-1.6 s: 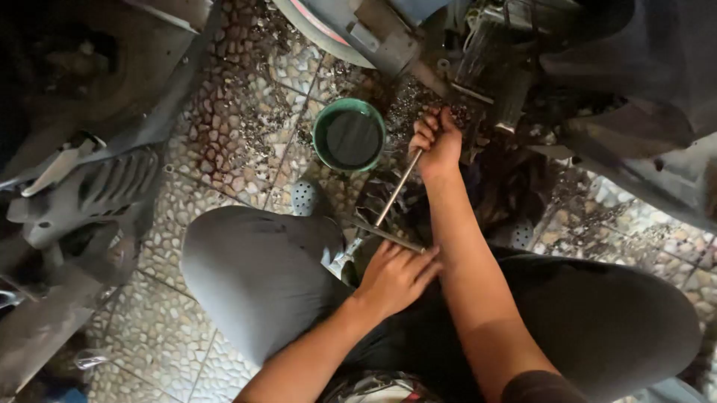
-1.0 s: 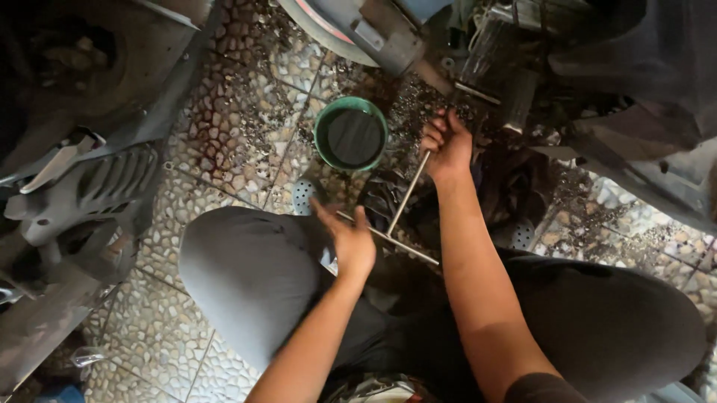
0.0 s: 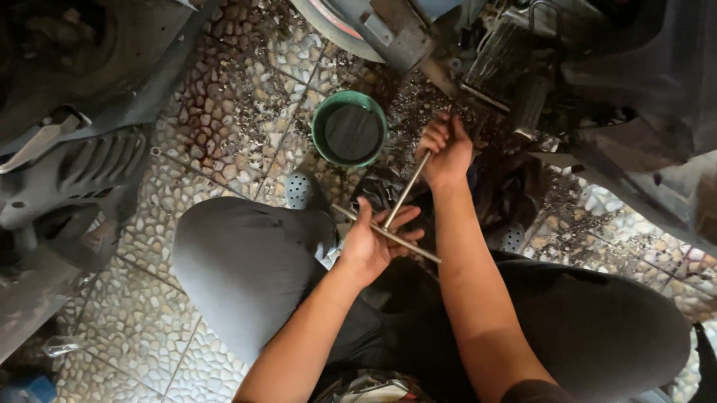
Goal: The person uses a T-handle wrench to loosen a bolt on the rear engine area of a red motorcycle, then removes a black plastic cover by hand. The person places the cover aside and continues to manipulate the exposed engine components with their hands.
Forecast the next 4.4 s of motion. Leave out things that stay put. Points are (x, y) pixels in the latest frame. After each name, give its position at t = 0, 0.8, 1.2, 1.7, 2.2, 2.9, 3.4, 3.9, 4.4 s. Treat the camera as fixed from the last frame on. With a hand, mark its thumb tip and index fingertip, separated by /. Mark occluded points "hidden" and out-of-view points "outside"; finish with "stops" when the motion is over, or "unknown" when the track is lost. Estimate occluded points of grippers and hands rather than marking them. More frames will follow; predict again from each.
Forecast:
left hand: (360, 198)/(409, 208) (377, 211)/(377, 200) (360, 224)/(329, 190) (390, 229)/(379, 199) (381, 231)/(356, 193) (411, 251)/(381, 243) (397, 231)/(388, 216) (380, 222)/(403, 235) (383, 227)/(400, 233)

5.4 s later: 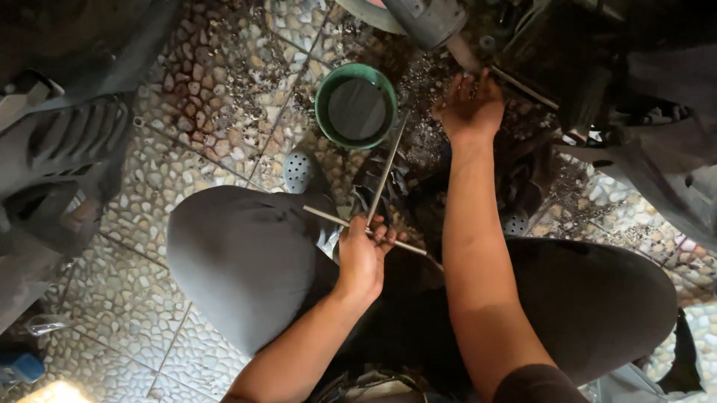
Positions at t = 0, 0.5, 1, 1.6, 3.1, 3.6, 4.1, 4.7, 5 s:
metal T-handle wrench: (383, 181) (385, 182) (425, 190) (439, 193) (432, 188) (424, 186) (430, 192) (429, 192) (436, 196)
left hand: (365, 217)/(377, 222) (368, 216)/(379, 223) (418, 245)/(408, 232) (426, 260)/(413, 239) (399, 251)/(407, 225) (414, 243)/(389, 211) (395, 233)/(395, 229) (402, 241)/(361, 210) (404, 252)/(405, 243)
right hand: (490, 81)/(488, 71) (484, 81)/(481, 71) (465, 88)/(454, 88) (495, 92)/(483, 88) (485, 97)/(468, 100) (485, 95)/(473, 99) (490, 100)/(480, 111) stops

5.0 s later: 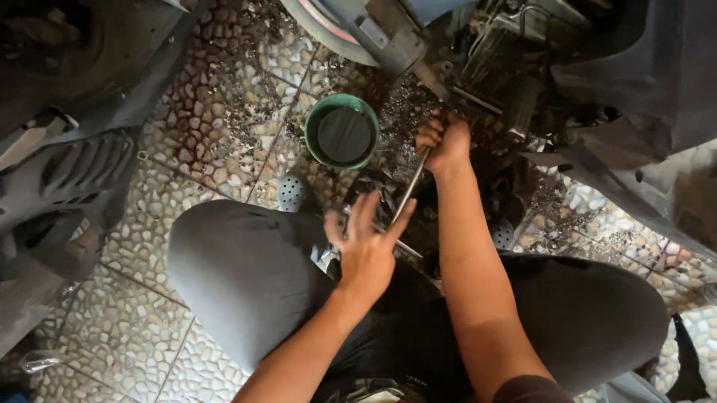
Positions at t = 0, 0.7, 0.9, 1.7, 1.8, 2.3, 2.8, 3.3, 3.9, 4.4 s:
metal T-handle wrench: (410, 188) (402, 175) (405, 184) (407, 179) (407, 180) (396, 196) (406, 190) (382, 194) (398, 200) (379, 199)
left hand: (384, 236)/(381, 217) (394, 227)/(383, 204) (387, 240)/(354, 226) (390, 237)/(410, 220) (388, 241)/(413, 218) (392, 241)/(421, 228) (395, 247)/(432, 224) (359, 213)/(373, 217) (383, 249)/(414, 215) (343, 217)/(359, 217)
right hand: (449, 110)/(439, 114) (445, 105)/(433, 108) (445, 103)/(438, 112) (438, 112)/(428, 117) (434, 114)/(427, 118) (418, 128)/(411, 128) (407, 135)/(401, 147) (401, 136)/(402, 144) (397, 136)/(395, 147) (407, 128)/(398, 145)

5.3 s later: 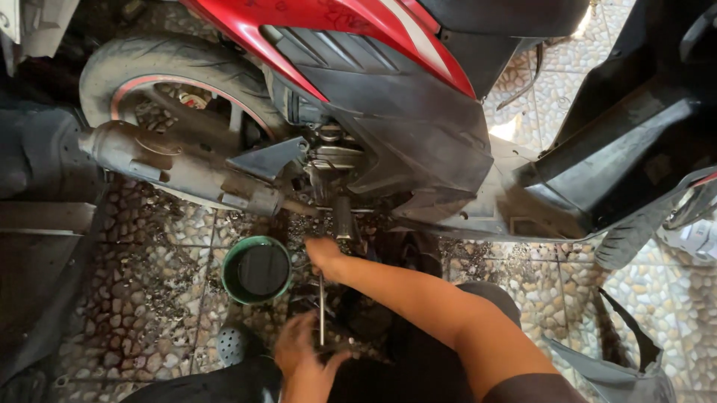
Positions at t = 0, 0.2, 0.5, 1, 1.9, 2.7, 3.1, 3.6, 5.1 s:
metal T-handle wrench: (322, 306) (319, 307) (312, 301) (314, 294) (322, 288) (312, 290) (310, 291) (310, 287) (314, 286)
left hand: (340, 346)/(312, 311) (292, 361)/(309, 372) (292, 328)/(301, 323) (315, 315)/(289, 316) (283, 328)/(309, 329) (309, 316)/(272, 312) (309, 316)/(276, 305) (314, 346)/(325, 330) (269, 327)/(291, 317)
right hand: (304, 238)/(310, 252) (306, 239)/(307, 254) (304, 238)/(305, 252) (305, 239)/(308, 250) (305, 225)/(311, 235) (301, 230)/(306, 241) (299, 235)/(303, 246) (304, 236)/(305, 245) (321, 216)/(317, 220)

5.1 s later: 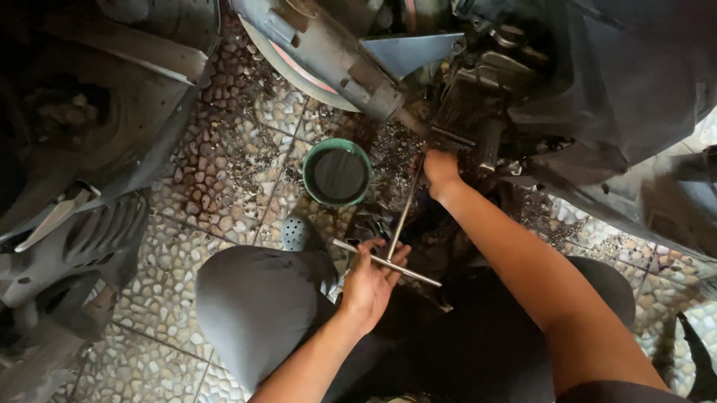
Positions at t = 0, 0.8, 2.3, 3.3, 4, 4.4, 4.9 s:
metal T-handle wrench: (402, 218) (394, 219) (402, 234) (405, 225) (408, 223) (412, 218) (400, 232)
left hand: (359, 245)/(381, 243) (365, 235)/(380, 240) (385, 263)/(387, 277) (400, 251)/(404, 255) (400, 245)/(410, 251) (399, 236)/(410, 245) (392, 254)/(402, 262)
right hand: (425, 146)/(418, 149) (424, 143)/(417, 149) (420, 158)/(416, 168) (418, 155)/(413, 163) (423, 155)/(418, 156) (430, 155)/(423, 157) (412, 159)/(406, 163)

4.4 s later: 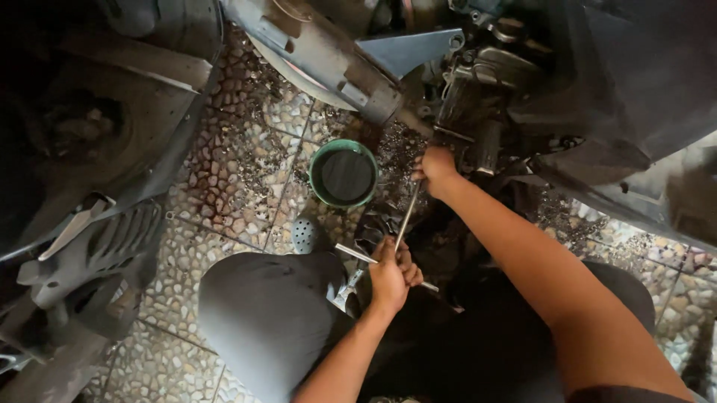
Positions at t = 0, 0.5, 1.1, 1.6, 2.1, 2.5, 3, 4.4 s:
metal T-handle wrench: (407, 217) (395, 232) (376, 220) (388, 197) (381, 186) (385, 191) (384, 194) (419, 221)
left hand: (390, 239)/(402, 248) (384, 257)/(394, 265) (366, 230)/(365, 230) (376, 206)/(379, 206) (379, 193)/(380, 194) (379, 203)/(380, 203) (376, 208)/(381, 204) (414, 246)/(410, 239)
right hand: (427, 149)/(420, 151) (407, 155)/(401, 159) (426, 205)/(423, 201) (398, 237)/(407, 235) (392, 234)/(397, 227) (383, 234)/(388, 225) (385, 236)/(383, 229) (415, 206)/(399, 229)

